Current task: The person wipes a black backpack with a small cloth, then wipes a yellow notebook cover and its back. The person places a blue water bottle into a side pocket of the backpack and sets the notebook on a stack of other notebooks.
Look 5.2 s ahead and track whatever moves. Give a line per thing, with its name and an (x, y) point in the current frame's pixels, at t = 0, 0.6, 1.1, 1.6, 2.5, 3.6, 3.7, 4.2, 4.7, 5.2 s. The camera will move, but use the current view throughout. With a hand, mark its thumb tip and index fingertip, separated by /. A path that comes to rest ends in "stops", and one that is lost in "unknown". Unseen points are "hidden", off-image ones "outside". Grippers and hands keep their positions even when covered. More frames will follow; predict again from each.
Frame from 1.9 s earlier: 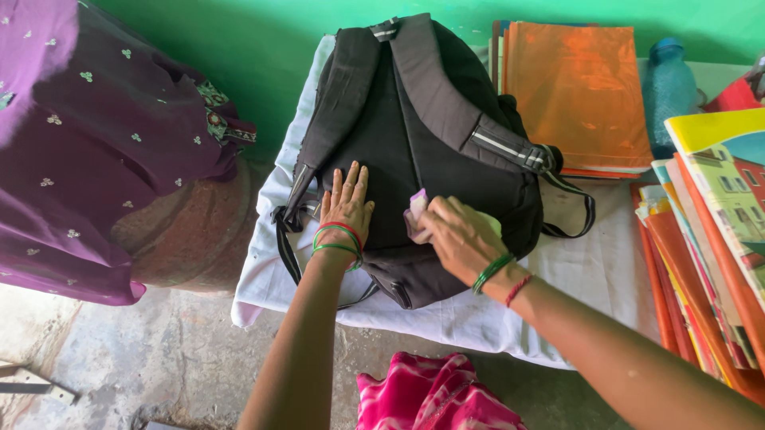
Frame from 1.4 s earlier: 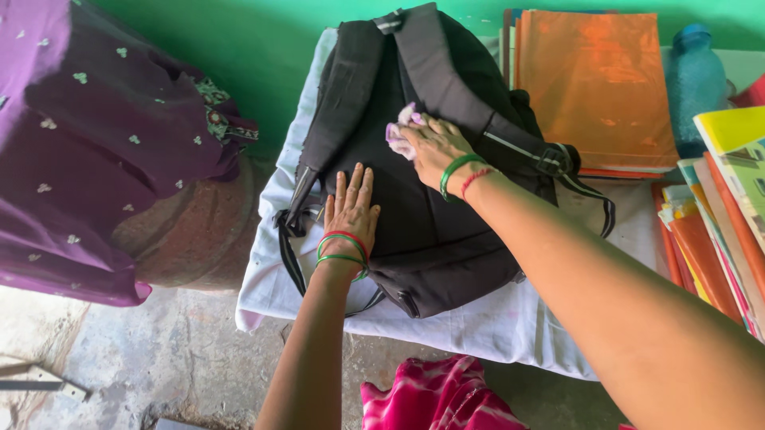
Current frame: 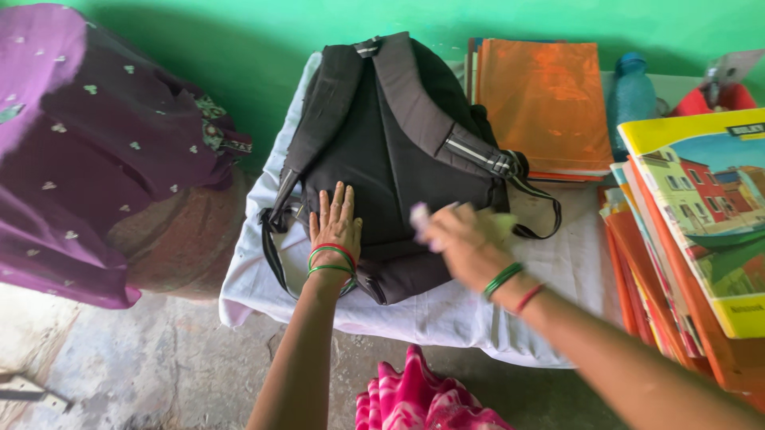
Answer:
small pale cloth with purple edging: (433, 223) (437, 229) (460, 215) (457, 219) (421, 241) (480, 197) (472, 220) (430, 228) (448, 234) (433, 275)
left hand: (357, 222)/(348, 187) (358, 225)/(350, 190) (363, 227)/(350, 190) (365, 231)/(351, 192) (366, 233)/(353, 193) (402, 245)/(402, 227) (399, 238)/(399, 229) (394, 223)/(390, 217) (389, 225)/(385, 220) (388, 228)/(386, 223)
right hand: (443, 239)/(420, 229) (454, 239)/(434, 238) (475, 234)/(461, 232) (470, 229)/(465, 238) (432, 252)/(424, 251) (486, 225)/(488, 202) (482, 261)/(482, 228) (451, 251)/(430, 248) (462, 247)/(446, 237) (434, 298)/(427, 300)

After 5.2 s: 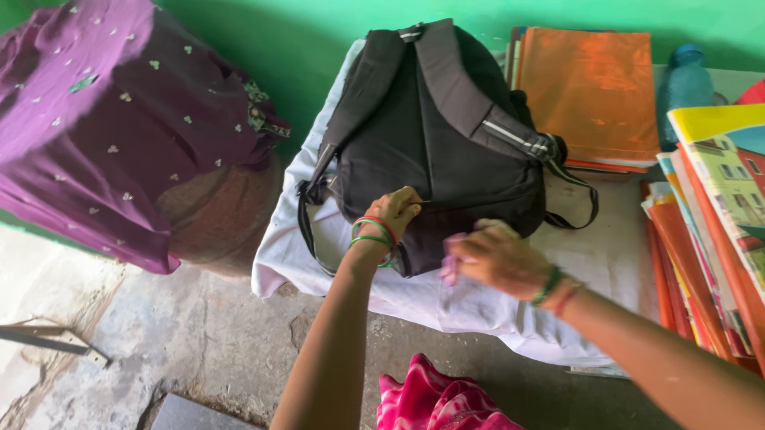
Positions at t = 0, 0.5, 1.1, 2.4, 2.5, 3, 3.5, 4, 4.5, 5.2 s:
small pale cloth with purple edging: (461, 253) (430, 262) (433, 267) (437, 216) (473, 195) (446, 192) (451, 213) (436, 160) (430, 140) (465, 233)
left hand: (418, 207)/(416, 203) (417, 209)/(415, 205) (419, 209)/(415, 206) (401, 188)/(398, 176) (408, 213)/(400, 180) (405, 200)/(399, 167) (403, 164)/(397, 131) (386, 142)/(397, 106) (387, 145)/(394, 113) (405, 160)/(411, 126)
right hand: (461, 275)/(453, 277) (435, 286)/(427, 282) (443, 276)/(431, 280) (455, 233)/(438, 236) (500, 213)/(475, 194) (469, 182)/(449, 172) (475, 199)/(433, 176) (440, 142)/(418, 118) (430, 137)/(426, 118) (473, 194)/(459, 197)

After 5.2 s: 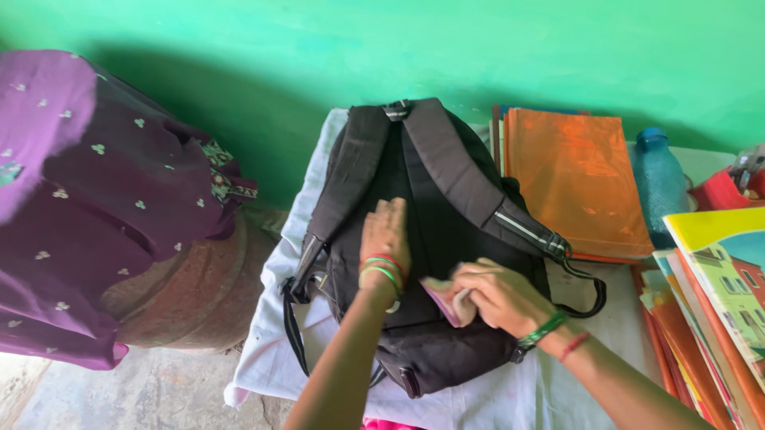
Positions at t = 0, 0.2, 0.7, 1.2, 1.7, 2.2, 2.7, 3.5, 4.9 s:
black backpack: (428, 242) (428, 242) (428, 242) (428, 242) (414, 235) (422, 225) (426, 245) (434, 207) (359, 212)
small pale cloth with purple edging: (452, 299) (494, 246) (538, 199) (545, 205) stops
left hand: (392, 236)/(397, 200) (438, 236)/(435, 203) (455, 203)/(444, 173) (440, 159)/(407, 133) (448, 183)/(402, 152) (453, 158)/(401, 131) (395, 144)/(348, 128) (443, 44)/(369, 3) (328, 152)/(281, 47)
right hand: (472, 291)/(457, 293) (524, 242)/(503, 241) (535, 198)/(537, 184) (461, 164)/(453, 154) (437, 177)/(463, 153) (442, 158)/(465, 128) (433, 170)/(433, 152) (482, 80)/(472, 53) (356, 88)/outside

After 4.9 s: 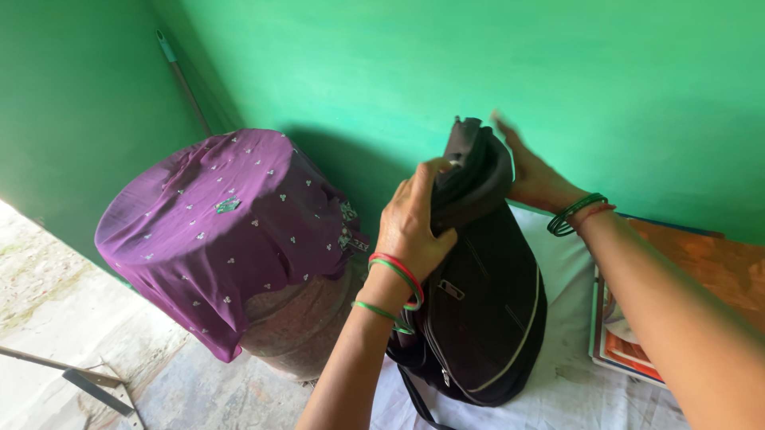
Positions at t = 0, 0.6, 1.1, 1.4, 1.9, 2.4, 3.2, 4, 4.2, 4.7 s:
black backpack: (472, 275) (451, 266) (456, 256) (496, 201) (527, 176) (512, 175) (504, 202) (527, 164) (527, 164) (532, 162)
left hand: (452, 229)/(445, 163) (410, 232)/(346, 203) (389, 249)/(369, 248) (424, 181)/(407, 179) (469, 151)/(437, 132) (489, 196)/(465, 155) (432, 195)/(422, 193) (449, 168)/(445, 164) (450, 177)/(443, 171) (495, 191)/(501, 147)
right hand: (477, 187)/(492, 116) (506, 203)/(523, 192) (522, 216)/(532, 192) (589, 175)/(596, 162) (600, 167)/(625, 156) (580, 181)/(610, 162) (579, 191)/(605, 178) (602, 161)/(606, 155) (594, 161)/(617, 155) (574, 197)/(571, 157)

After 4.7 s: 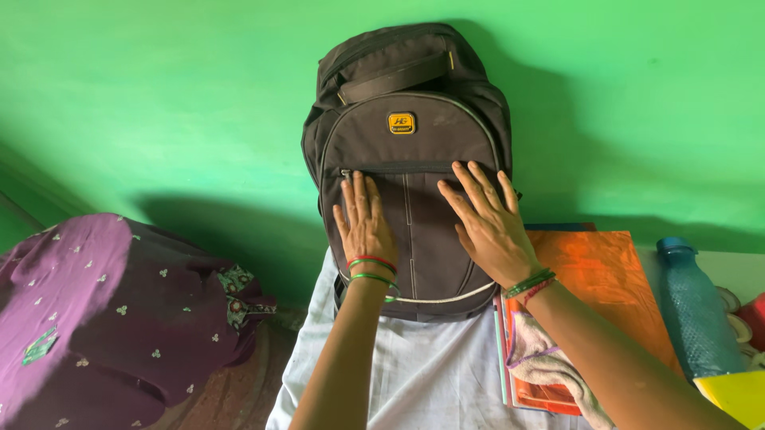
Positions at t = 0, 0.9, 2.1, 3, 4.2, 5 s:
black backpack: (410, 177) (435, 223) stops
small pale cloth with purple edging: (552, 364) (542, 378) (387, 281) (386, 347) (362, 317) (375, 327)
left hand: (376, 228)/(365, 175) (418, 269)/(405, 221) (364, 266)/(361, 220) (352, 335)/(337, 305) (329, 290)/(328, 288) (374, 322)/(355, 295)
right hand: (459, 223)/(440, 180) (514, 332)/(521, 343) (414, 291)/(387, 278) (394, 345)/(392, 328) (390, 324)/(369, 308) (403, 319)/(378, 299)

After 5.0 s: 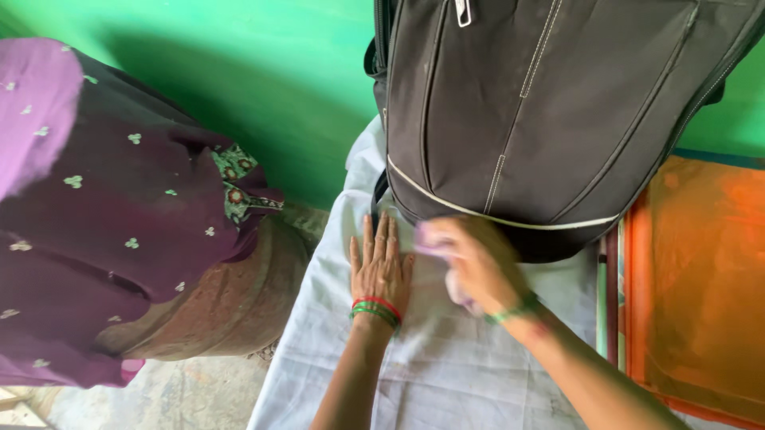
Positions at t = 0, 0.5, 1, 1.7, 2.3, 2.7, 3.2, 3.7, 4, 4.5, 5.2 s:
small pale cloth with purple edging: (447, 260) (415, 291) (398, 345) (538, 320) (501, 312) (496, 311) outside (475, 402) (467, 360) (389, 310) (443, 332)
left hand: (406, 251)/(386, 214) (362, 256)/(348, 219) (392, 260)/(368, 225) (372, 322)/(340, 288) (382, 373)/(354, 335) (394, 375)/(366, 336) (408, 369)/(378, 329) (355, 354)/(321, 320) (408, 339)/(387, 299) (321, 296)/(301, 267) (386, 232)/(375, 198)
right hand: (460, 252)/(433, 222) (426, 324)/(412, 288) (424, 349)/(404, 316) (528, 368)/(531, 322) (508, 366)/(489, 333) (519, 368)/(499, 333) outside outside (507, 424)/(482, 384) (398, 339)/(394, 296) (406, 265)/(397, 229)

